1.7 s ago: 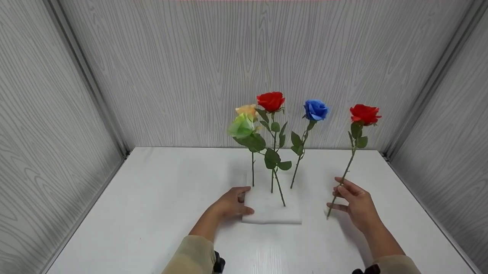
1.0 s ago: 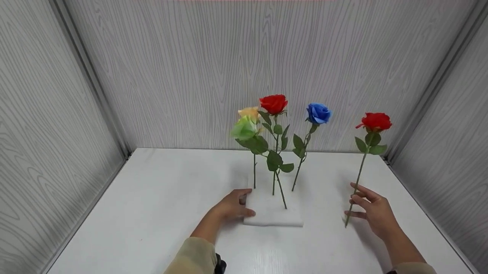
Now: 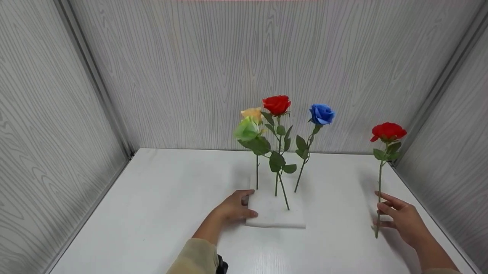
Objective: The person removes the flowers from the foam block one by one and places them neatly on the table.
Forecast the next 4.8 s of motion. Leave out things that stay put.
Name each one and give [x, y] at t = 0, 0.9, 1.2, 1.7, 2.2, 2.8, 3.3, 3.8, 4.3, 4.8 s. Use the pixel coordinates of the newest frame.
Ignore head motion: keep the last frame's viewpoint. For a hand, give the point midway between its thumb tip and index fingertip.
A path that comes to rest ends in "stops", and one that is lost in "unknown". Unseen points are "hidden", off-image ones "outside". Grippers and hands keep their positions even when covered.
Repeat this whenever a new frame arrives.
red rose with short leafy top: [381, 169] [379, 181] [377, 185] [371, 190] stops
right hand: [369, 193] [376, 203] [378, 206] [377, 208] [382, 203] [387, 202] [361, 192] [319, 192] [292, 194] [281, 193]

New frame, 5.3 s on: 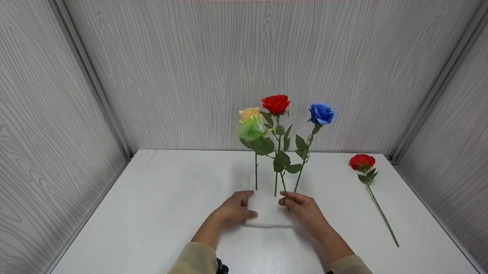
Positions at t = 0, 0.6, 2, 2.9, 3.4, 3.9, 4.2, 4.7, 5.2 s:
light green rose: [277, 159] [293, 156] [321, 148] [355, 145] [364, 148] [367, 155] [368, 160] [367, 169] [364, 181]
right hand: [279, 193] [284, 191] [300, 188] [328, 187] [341, 189] [351, 195] [354, 198] [361, 204] [364, 211]

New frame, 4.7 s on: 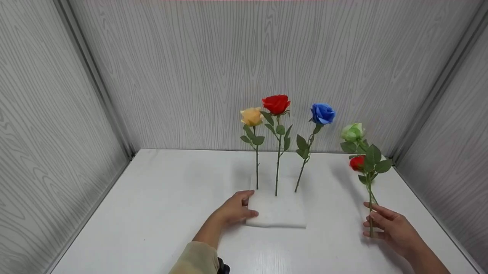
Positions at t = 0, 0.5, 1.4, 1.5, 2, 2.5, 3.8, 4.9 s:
light green rose: [368, 169] [364, 181] [364, 185] [364, 185] [364, 187] stops
right hand: [362, 204] [364, 211] [367, 216] [368, 217] [371, 218] [372, 219] [324, 182] [293, 176]

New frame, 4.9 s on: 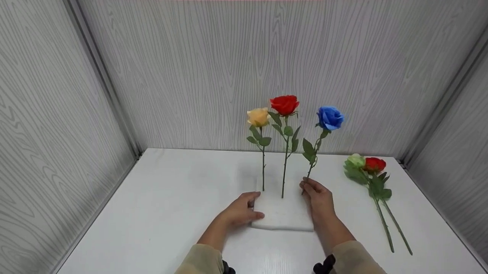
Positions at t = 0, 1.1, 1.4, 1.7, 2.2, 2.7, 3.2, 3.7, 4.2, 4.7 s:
blue rose: [316, 148] [321, 152] [326, 149] [330, 148] [325, 144] [327, 148] [332, 152] [343, 160] [349, 173] [354, 185]
right hand: [300, 178] [300, 178] [303, 175] [304, 175] [307, 177] [312, 182] [319, 186] [335, 192] [346, 203] [358, 214]

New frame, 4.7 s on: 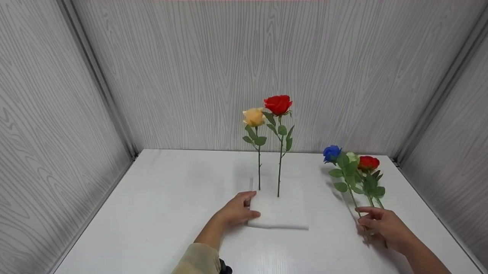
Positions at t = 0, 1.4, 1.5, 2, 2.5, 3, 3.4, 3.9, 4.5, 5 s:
blue rose: [348, 183] [349, 195] stops
red rose with long leafy stem: [282, 140] [282, 140] [282, 140] [282, 140] [282, 140] [282, 140] [282, 140] [283, 140] [288, 149] [293, 148]
right hand: [352, 211] [363, 218] [363, 219] [366, 220] [354, 203] [312, 185] [288, 177] [277, 180] stops

